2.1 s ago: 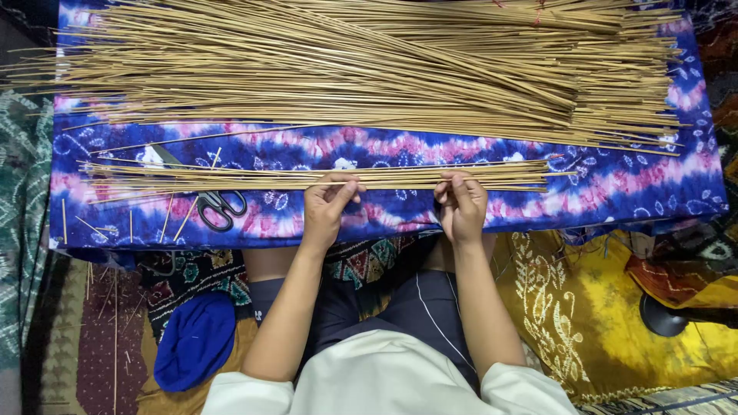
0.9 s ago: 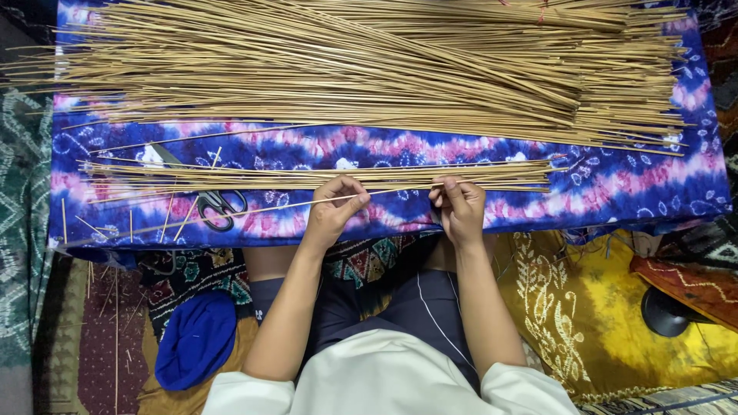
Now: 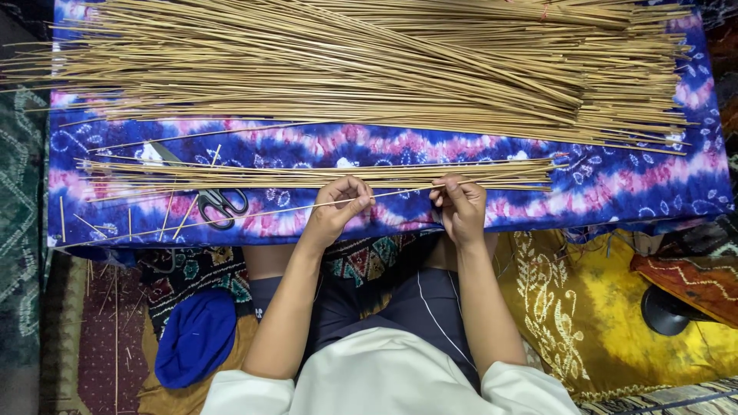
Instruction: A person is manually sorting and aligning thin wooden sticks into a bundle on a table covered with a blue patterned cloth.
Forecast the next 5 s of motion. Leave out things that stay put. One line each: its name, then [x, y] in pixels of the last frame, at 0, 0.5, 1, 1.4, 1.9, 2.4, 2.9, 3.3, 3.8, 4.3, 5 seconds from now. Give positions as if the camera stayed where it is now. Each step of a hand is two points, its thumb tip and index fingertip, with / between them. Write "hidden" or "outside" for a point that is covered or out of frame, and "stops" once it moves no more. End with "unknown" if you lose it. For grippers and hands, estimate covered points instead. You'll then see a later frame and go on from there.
single thin wooden stick: [300, 207] [298, 202] [294, 198] [296, 185] [296, 183] [297, 181] [297, 178] [296, 189] [297, 187] stops
left hand: [370, 198]/[363, 199] [364, 191]/[347, 197] [364, 189]/[344, 198] [357, 183]/[358, 181] [355, 183]/[358, 178] [342, 179]/[350, 176] [343, 175]/[351, 170] [363, 185]/[369, 180] [358, 184]/[365, 179] [354, 180]/[360, 177] [345, 179]/[357, 177]
right hand: [452, 179]/[438, 183] [449, 179]/[434, 183] [446, 180]/[431, 182] [455, 177]/[440, 177] [458, 174]/[446, 174] [467, 174]/[453, 176] [472, 171]/[457, 171] [456, 174]/[439, 176] [463, 173]/[444, 173] stops

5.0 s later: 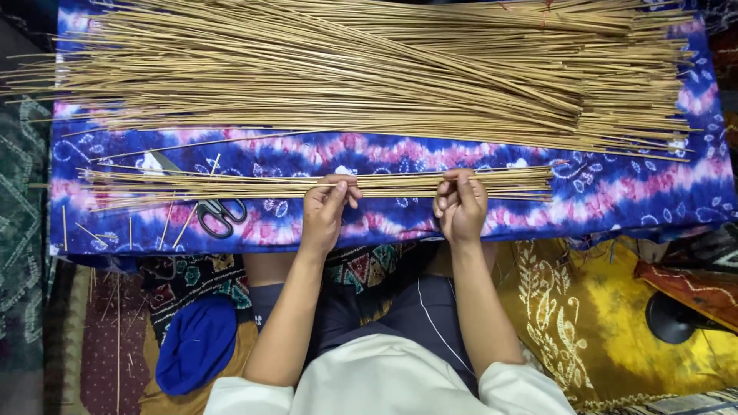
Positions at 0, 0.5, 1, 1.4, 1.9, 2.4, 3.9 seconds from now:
left hand: [345, 182]/[356, 180] [352, 181]/[363, 179] [354, 184]/[366, 182] [342, 178]/[357, 177] [353, 184]/[362, 179] [366, 190]/[372, 184] [349, 181]/[360, 179]
right hand: [466, 175]/[449, 174] [458, 174]/[440, 175] [454, 175]/[434, 178] [462, 173]/[441, 174] [457, 174]/[436, 176] [446, 176]/[429, 178] [456, 176]/[436, 174]

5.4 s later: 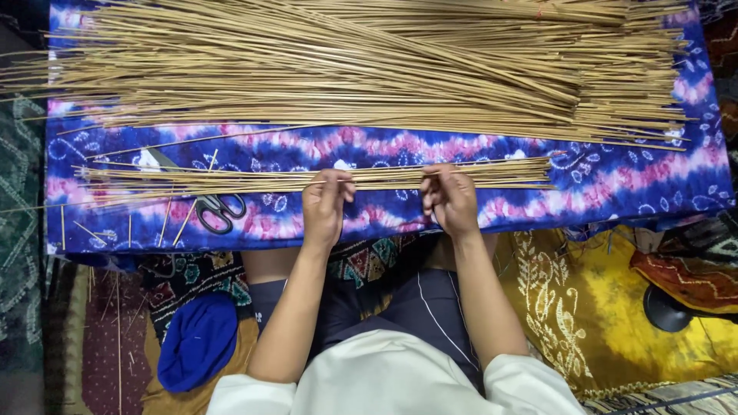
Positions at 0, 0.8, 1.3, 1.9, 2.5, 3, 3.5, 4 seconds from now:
left hand: [333, 172]/[350, 175] [336, 176]/[348, 176] [341, 178]/[352, 178] [356, 185]/[360, 183] [348, 180]/[356, 177] [348, 179]/[355, 176] [341, 177]/[349, 175] [366, 186]/[370, 186]
right hand: [448, 171]/[428, 170] [445, 175]/[428, 173] [454, 174]/[431, 172] [443, 180]/[429, 173] [450, 174]/[435, 174] [459, 171]/[441, 170] [464, 169]/[448, 167] [438, 175]/[426, 175]

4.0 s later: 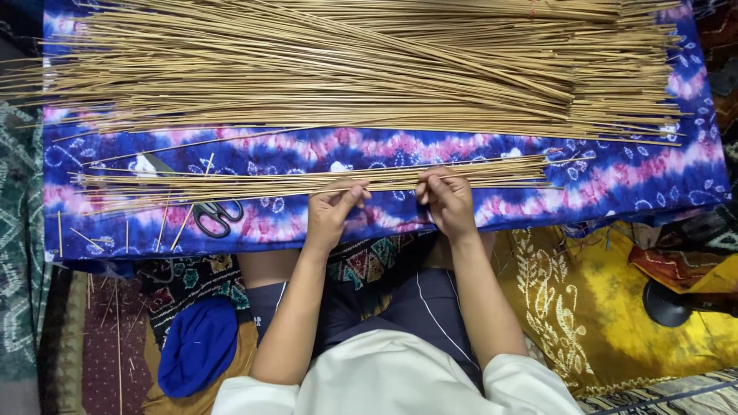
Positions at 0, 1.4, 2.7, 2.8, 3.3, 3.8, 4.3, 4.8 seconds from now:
left hand: [362, 188]/[366, 187] [322, 177]/[329, 178] [356, 188]/[364, 185] [357, 188]/[364, 186] [357, 187]/[362, 184] [336, 181]/[342, 178] [351, 185]/[356, 181] [356, 185]/[361, 180]
right hand: [433, 175]/[422, 176] [462, 165]/[448, 163] [436, 176]/[423, 178] [434, 177]/[421, 179] [433, 177]/[420, 178] [476, 166]/[458, 163] [447, 171]/[430, 172] [442, 172]/[427, 172]

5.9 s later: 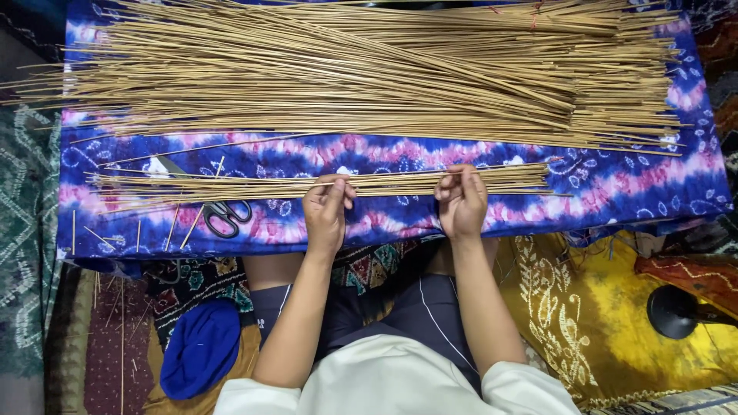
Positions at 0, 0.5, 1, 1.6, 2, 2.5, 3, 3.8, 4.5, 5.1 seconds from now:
left hand: [340, 180]/[348, 176] [352, 184]/[363, 182] [330, 181]/[348, 181] [328, 180]/[348, 179] [344, 180]/[359, 182] [335, 179]/[352, 179] [344, 184]/[359, 182] [334, 180]/[348, 183] [341, 181]/[352, 185] [347, 180]/[357, 179]
right hand: [469, 170]/[452, 167] [441, 179]/[421, 178] [467, 174]/[445, 170] [467, 175]/[444, 173] [443, 181]/[427, 181] [460, 173]/[440, 171] [456, 174]/[436, 174] [446, 178]/[432, 181] [454, 173]/[435, 176] [440, 177]/[423, 177]

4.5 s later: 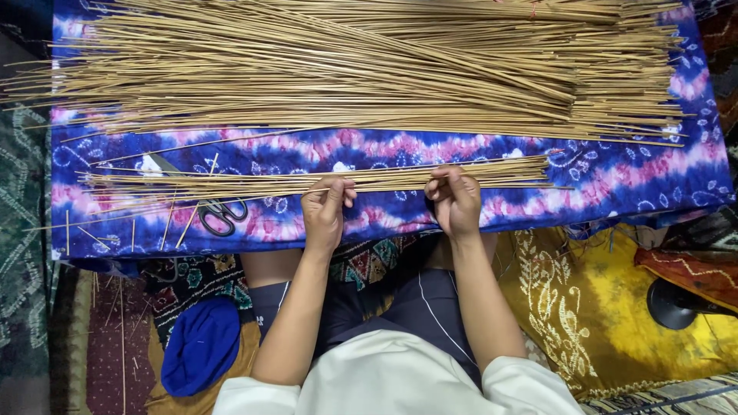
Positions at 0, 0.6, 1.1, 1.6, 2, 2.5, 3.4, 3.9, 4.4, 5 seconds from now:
small bundle of thin wooden sticks: [315, 182] [315, 182] [315, 182] [315, 182] [321, 184] [321, 185] [317, 206] [294, 212] [297, 217] [279, 200]
left hand: [340, 179]/[351, 183] [346, 179]/[356, 177] [351, 181]/[361, 180] [382, 221]/[391, 214] [364, 197]/[360, 172] [363, 194]/[360, 177] [355, 213]/[348, 206] [333, 218]/[320, 215] [331, 225]/[321, 218] [365, 203]/[358, 202]
right hand: [454, 170]/[436, 173] [440, 174]/[423, 175] [420, 190]/[417, 180] [455, 180]/[453, 179] [468, 173]/[466, 172] [481, 183]/[476, 165] [469, 214]/[466, 196] [459, 225]/[465, 206] [478, 235]/[471, 219] [480, 219]/[493, 195]

